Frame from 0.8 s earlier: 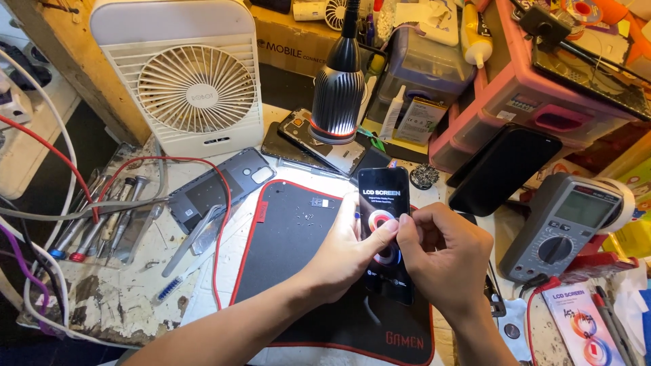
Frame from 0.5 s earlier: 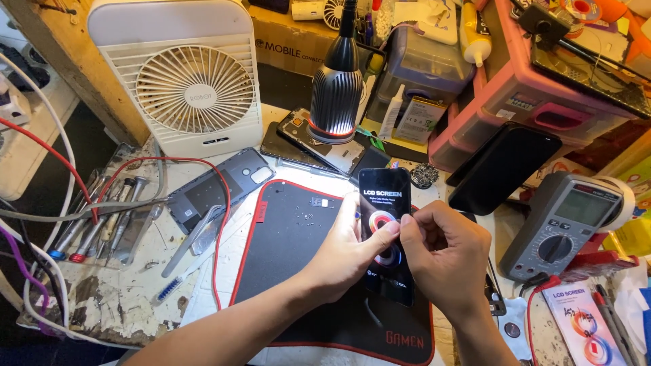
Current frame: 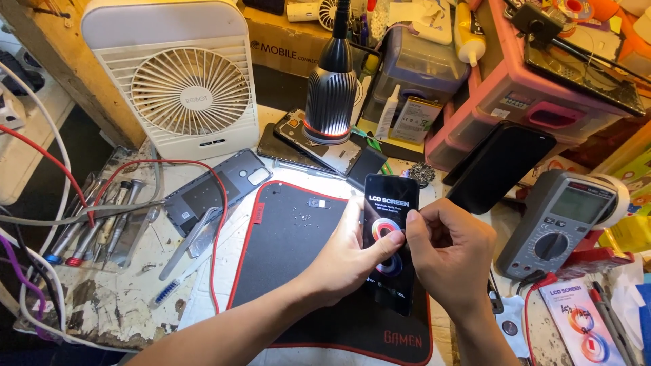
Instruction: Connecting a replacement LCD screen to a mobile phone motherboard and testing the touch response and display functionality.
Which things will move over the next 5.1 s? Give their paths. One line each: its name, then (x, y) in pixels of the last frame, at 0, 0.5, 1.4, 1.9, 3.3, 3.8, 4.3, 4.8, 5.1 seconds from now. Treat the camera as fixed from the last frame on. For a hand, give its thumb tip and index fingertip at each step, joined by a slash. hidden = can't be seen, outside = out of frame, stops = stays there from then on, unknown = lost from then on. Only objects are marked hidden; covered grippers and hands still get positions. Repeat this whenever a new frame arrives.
black replacement LCD screen with printed film: (390, 242) (396, 245) (383, 235) (382, 236) (363, 218) (342, 199) (341, 203) (335, 196) (325, 183)
left hand: (401, 233)/(389, 211) (407, 244)/(393, 196) (398, 229)/(381, 195) (404, 227)/(386, 192) (376, 204)/(354, 180) (351, 184)/(330, 164) (354, 189)/(336, 171) (347, 176)/(329, 162) (327, 165)/(309, 155)
right hand: (413, 214)/(413, 236) (437, 205)/(433, 206) (417, 207)/(416, 187) (407, 218)/(414, 179) (396, 212)/(386, 162) (395, 258)/(362, 212) (427, 262)/(378, 241) (417, 257)/(368, 224) (359, 242)/(377, 198)

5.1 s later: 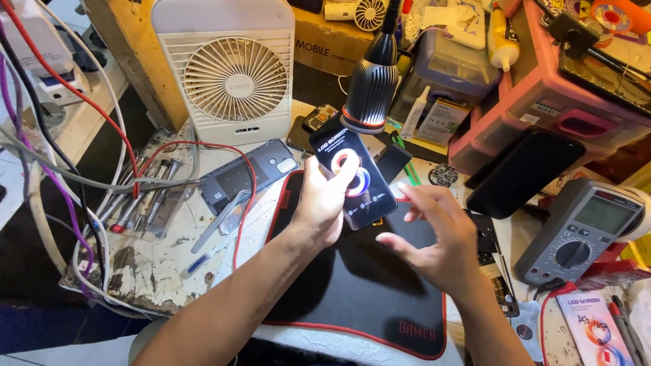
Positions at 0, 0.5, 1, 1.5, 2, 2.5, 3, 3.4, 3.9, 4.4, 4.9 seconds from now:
black replacement LCD screen with printed film: (352, 173) (355, 172) (357, 175) (408, 208) (381, 194) (364, 188) (365, 190) (368, 191) (362, 188) stops
left hand: (357, 155)/(338, 146) (357, 161)/(337, 148) (358, 160)/(343, 151) (410, 209)/(398, 176) (376, 175)/(371, 176) (364, 172)/(359, 170) (367, 173)/(358, 177) (371, 178)/(362, 180) (369, 177)/(356, 174) stops
right hand: (382, 230)/(403, 189) (398, 204)/(398, 187) (391, 212)/(398, 200) (452, 195)/(455, 172) (402, 146)/(389, 148) (385, 132)/(373, 136) (384, 144)/(381, 141) (389, 141)/(391, 150) (383, 148)/(387, 150) (385, 142)/(387, 149) (399, 133)/(394, 141)

